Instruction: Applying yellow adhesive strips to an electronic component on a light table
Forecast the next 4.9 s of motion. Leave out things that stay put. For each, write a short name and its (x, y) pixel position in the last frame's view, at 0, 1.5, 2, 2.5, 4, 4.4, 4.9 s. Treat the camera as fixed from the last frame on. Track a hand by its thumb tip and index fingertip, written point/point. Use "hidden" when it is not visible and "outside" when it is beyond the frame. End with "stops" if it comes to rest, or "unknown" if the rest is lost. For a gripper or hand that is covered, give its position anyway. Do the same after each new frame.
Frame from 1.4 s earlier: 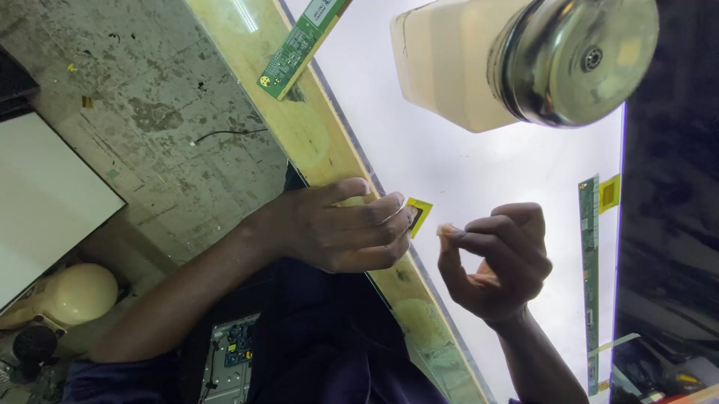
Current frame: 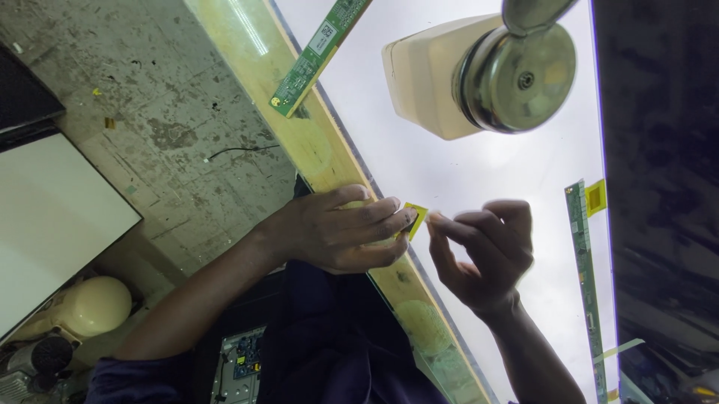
yellow chip-on-film strip: (412, 221) hidden hidden hidden (439, 264) stops
small white cotton wad: (429, 215) hidden hidden hidden outside outside outside

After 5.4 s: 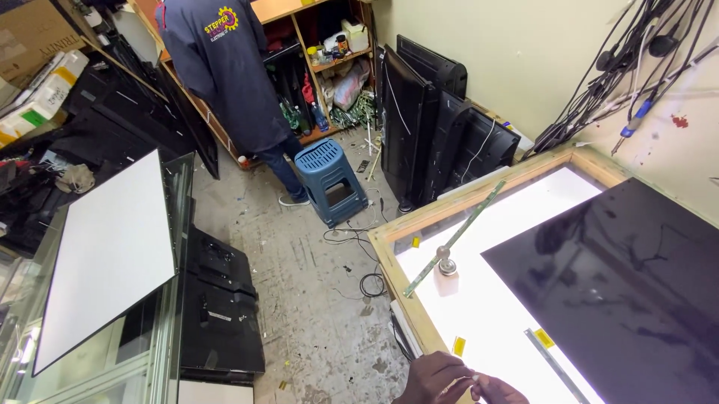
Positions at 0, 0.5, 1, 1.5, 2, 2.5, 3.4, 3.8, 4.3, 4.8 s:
yellow chip-on-film strip: (458, 347) (458, 347) (458, 347) (457, 309) (462, 337) stops
small white cotton wad: (474, 379) (480, 389) (482, 308) (456, 309) (458, 331) stops
left hand: (476, 372)/(471, 374) (478, 382)/(477, 384) (446, 305)/(447, 301) (436, 307)/(446, 310) (440, 322)/(444, 324) (441, 324)/(445, 325) (443, 324)/(447, 326) stops
right hand: (478, 375)/(468, 383) (483, 393)/(474, 390) (482, 307)/(485, 307) (454, 309)/(460, 312) (458, 330)/(459, 333) (460, 331)/(459, 332) (456, 330)/(458, 332) (460, 329)/(460, 330) stops

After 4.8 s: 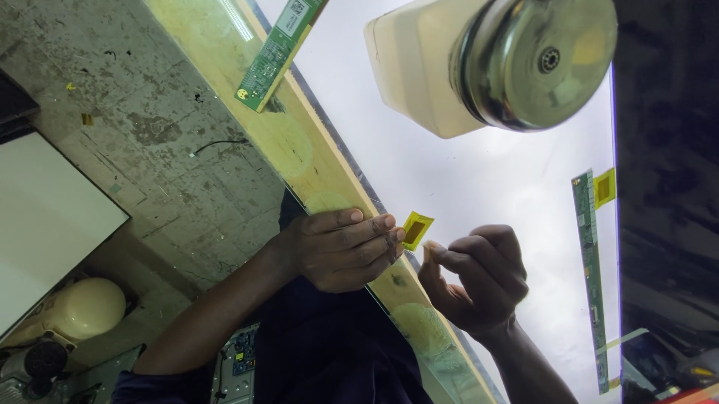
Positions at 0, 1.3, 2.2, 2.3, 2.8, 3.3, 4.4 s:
yellow chip-on-film strip: (415, 231) (417, 232) (421, 232) (422, 232) (423, 232) (420, 236) (413, 248)
small white cotton wad: (428, 246) (424, 246) (429, 229) (439, 233) (441, 225) (475, 237) (601, 100)
left hand: (384, 260)/(399, 247) (380, 271)/(402, 253) (370, 262)/(416, 235) (370, 261)/(415, 235) (370, 260)/(415, 233) (368, 267)/(414, 239) (364, 280)/(402, 244)
right hand: (430, 245)/(432, 256) (422, 252)/(431, 260) (426, 235)/(433, 242) (436, 236)/(440, 245) (439, 227)/(445, 237) (465, 235)/(485, 238) unknown

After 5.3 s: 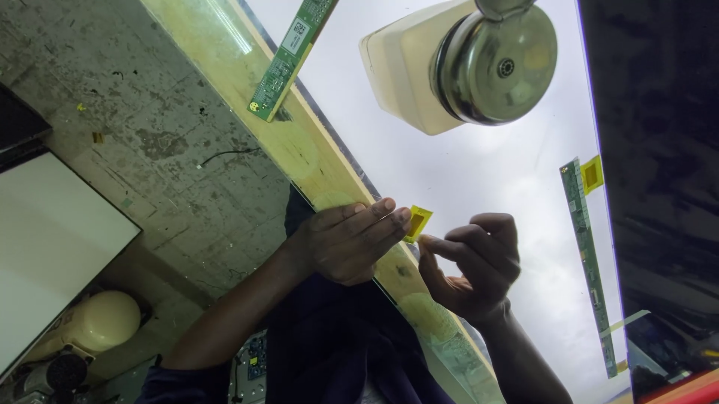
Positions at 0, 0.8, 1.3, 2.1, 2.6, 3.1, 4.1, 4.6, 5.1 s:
yellow chip-on-film strip: (416, 223) (418, 224) (420, 222) (417, 227) (425, 238) (425, 238) (425, 238) (432, 238) (421, 240)
yellow chip-on-film strip: outside outside outside outside outside outside (414, 188) stops
small white cotton wad: (420, 239) (429, 228) (428, 226) (449, 224) (456, 230) (467, 222) (460, 259) (461, 249) (461, 250)
left hand: (375, 254)/(414, 227) (376, 252)/(416, 227) (374, 252)/(415, 225) (377, 265)/(405, 232) outside outside (421, 258)/(423, 237) (409, 270)/(423, 257) (404, 276)/(407, 264)
right hand: (418, 246)/(426, 249) (424, 233)/(434, 237) (423, 233)/(434, 236) (450, 221)/(458, 230) (457, 228)/(464, 238) (468, 221)/(476, 229) (464, 258)/(469, 268) (461, 252)/(466, 251) (460, 253)/(466, 256)

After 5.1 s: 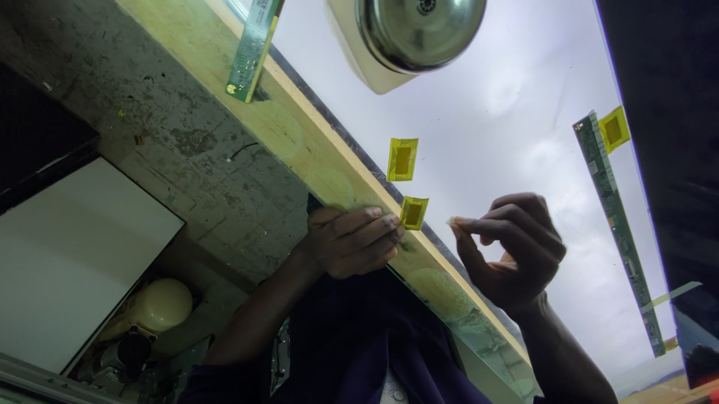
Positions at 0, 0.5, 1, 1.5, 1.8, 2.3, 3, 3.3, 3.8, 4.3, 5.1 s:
yellow chip-on-film strip: (413, 213) (404, 231) (402, 234) (407, 216) (411, 212) (407, 213) (415, 212) stops
small white cotton wad: (453, 221) (386, 60) (372, 48) (426, 234) (417, 231) (417, 228) (422, 218) (429, 215) (431, 208) (436, 202) (444, 203)
left hand: (401, 251)/(403, 239) (381, 260)/(392, 245) (378, 262)/(390, 250) (383, 247)/(399, 227) (397, 253)/(406, 237) (388, 259)/(405, 230) (402, 261)/(414, 237) (395, 260)/(409, 232) (398, 259)/(407, 229) (399, 266)/(405, 237) (400, 252)/(409, 240)

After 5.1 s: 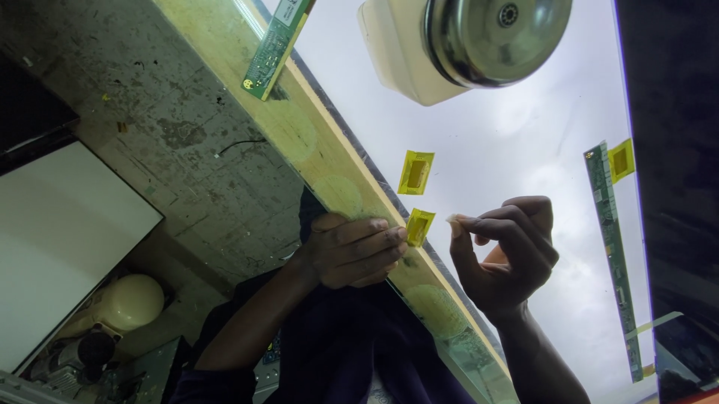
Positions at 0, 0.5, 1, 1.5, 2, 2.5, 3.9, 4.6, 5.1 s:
yellow chip-on-film strip: (419, 228) (418, 226) (429, 235) (440, 233) (429, 225) (424, 224) (425, 224) (429, 223) (432, 226)
small white cotton wad: (452, 219) (452, 221) (463, 224) (474, 227) (475, 229) (465, 233) (437, 237) (459, 229) (470, 229)
left hand: (401, 266)/(410, 254) (401, 247)/(422, 218) (442, 249)/(435, 213) (431, 240)/(438, 220) (426, 251)/(419, 248) (408, 264)/(413, 250) (397, 262)/(412, 244) (407, 261)/(414, 244) (411, 263)/(423, 249)
right hand: (450, 220)/(459, 223) (451, 222)/(459, 222) (461, 225)/(466, 227) (474, 227)/(479, 229) (476, 226)/(481, 228) (464, 231)/(473, 233) (438, 242)/(441, 250) (462, 229)/(462, 241) (470, 229)/(474, 241)

